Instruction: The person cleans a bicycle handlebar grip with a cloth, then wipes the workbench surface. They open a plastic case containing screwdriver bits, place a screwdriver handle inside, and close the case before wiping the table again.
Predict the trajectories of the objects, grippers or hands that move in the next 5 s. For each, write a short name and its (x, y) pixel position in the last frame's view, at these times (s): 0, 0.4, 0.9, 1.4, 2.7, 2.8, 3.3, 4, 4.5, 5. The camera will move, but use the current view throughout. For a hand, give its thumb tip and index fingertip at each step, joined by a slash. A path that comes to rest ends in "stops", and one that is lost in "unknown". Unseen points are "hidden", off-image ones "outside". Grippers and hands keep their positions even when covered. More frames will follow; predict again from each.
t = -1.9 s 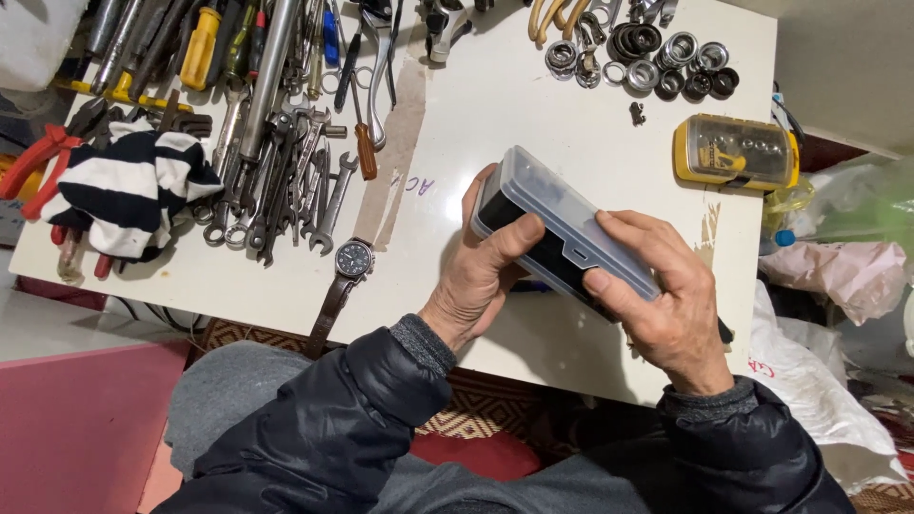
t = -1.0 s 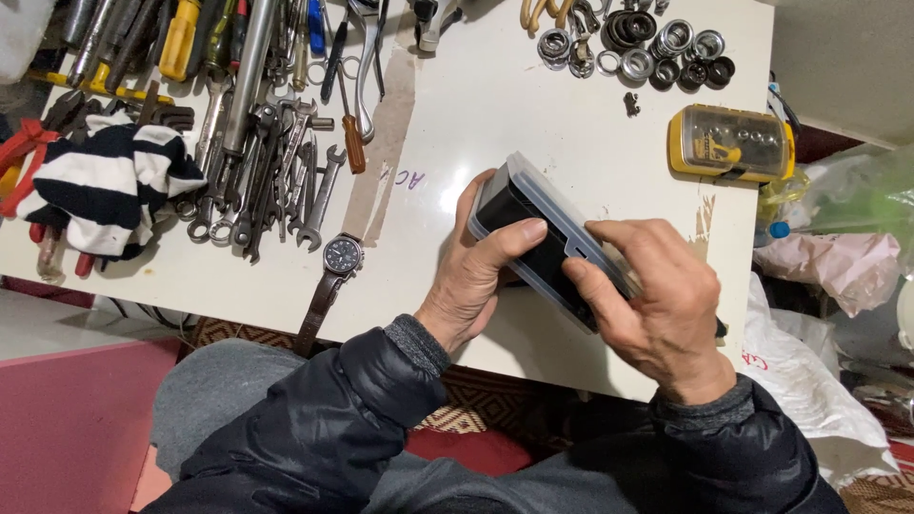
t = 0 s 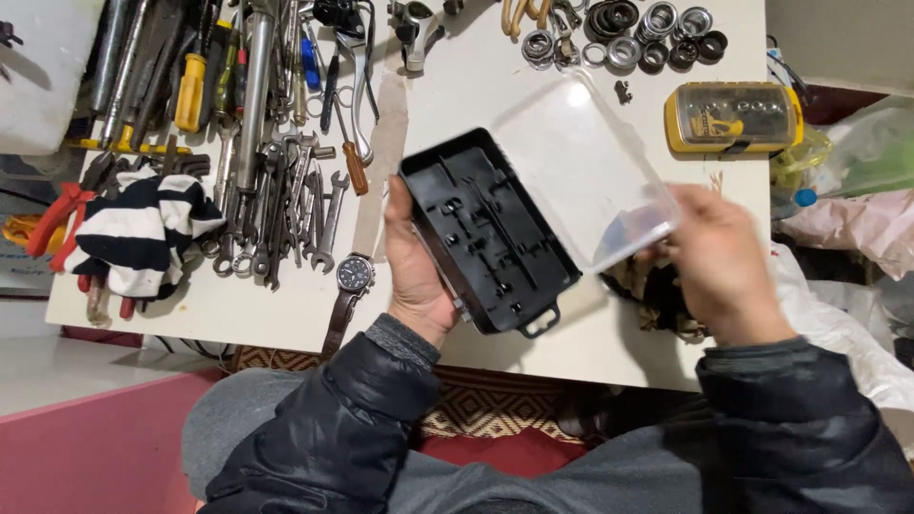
black plastic case with clear lid: (493, 231) (464, 221) (458, 212) (457, 213) (483, 226) (483, 226) (485, 225) (488, 232) (497, 244) (492, 245)
blue and black screwdriver handle: hidden hidden (553, 320) (585, 340) (519, 199) (519, 199) (522, 203) (516, 190) (530, 201) (523, 222)
left hand: (396, 183)/(465, 173) (357, 183)/(416, 150) (340, 186)/(423, 145) (347, 180)/(418, 138) (388, 186)/(464, 168) (389, 185)/(467, 169) (389, 191)/(459, 169) (399, 188)/(472, 173) (418, 198)/(496, 184) (401, 188)/(491, 175)
right hand: (658, 203)/(642, 196) (542, 284)/(559, 271) (583, 341)/(579, 328) (660, 353)/(635, 342) (548, 258)/(544, 228) (549, 257)/(545, 227) (555, 258)/(546, 233) (544, 240)/(538, 220) (547, 240)/(542, 212) (595, 224)/(606, 201)

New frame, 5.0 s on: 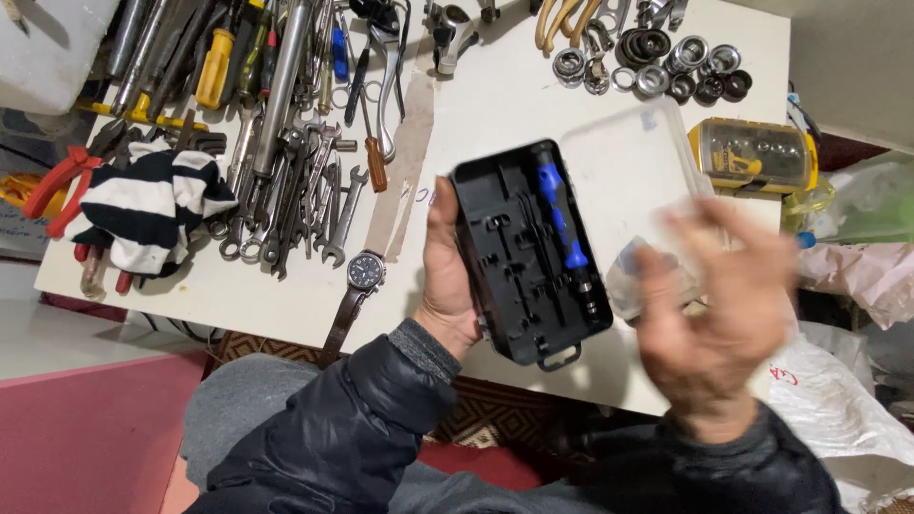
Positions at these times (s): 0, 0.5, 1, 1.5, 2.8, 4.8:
black plastic case with clear lid: (530, 253) (528, 240) (536, 254) (561, 241) (824, 25) (776, 33)
yellow bit case with clear lid: (753, 156) (753, 156) (753, 156) (753, 156) (753, 156) (764, 173)
left hand: (444, 184)/(538, 181) (428, 178)/(520, 172) (485, 212)/(531, 196) (541, 207)/(552, 195) unknown
right hand: (646, 245)/(661, 222) (792, 273)/(723, 181) (598, 291)/(581, 249) (642, 270)/(630, 231) outside (809, 189)/(808, 191)

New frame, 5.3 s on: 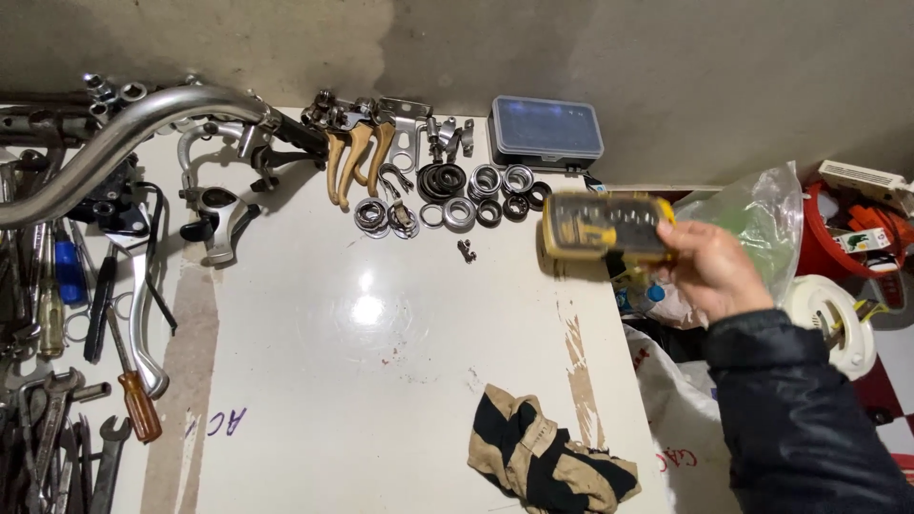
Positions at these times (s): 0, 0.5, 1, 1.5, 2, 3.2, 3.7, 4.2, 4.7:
yellow bit case with clear lid: (608, 227) (566, 131) (539, 158) stops
tan and black striped cloth: (546, 454) (546, 454) (511, 461) (574, 270) (554, 263) outside (321, 450) (357, 365) (452, 479)
right hand: (668, 228)/(654, 236) (624, 107)/(626, 117) (515, 506)/(504, 418) (572, 264)/(584, 240) (552, 261)/(556, 243) outside (362, 417)/(320, 392) (384, 328)/(365, 314) (478, 471)/(456, 419)

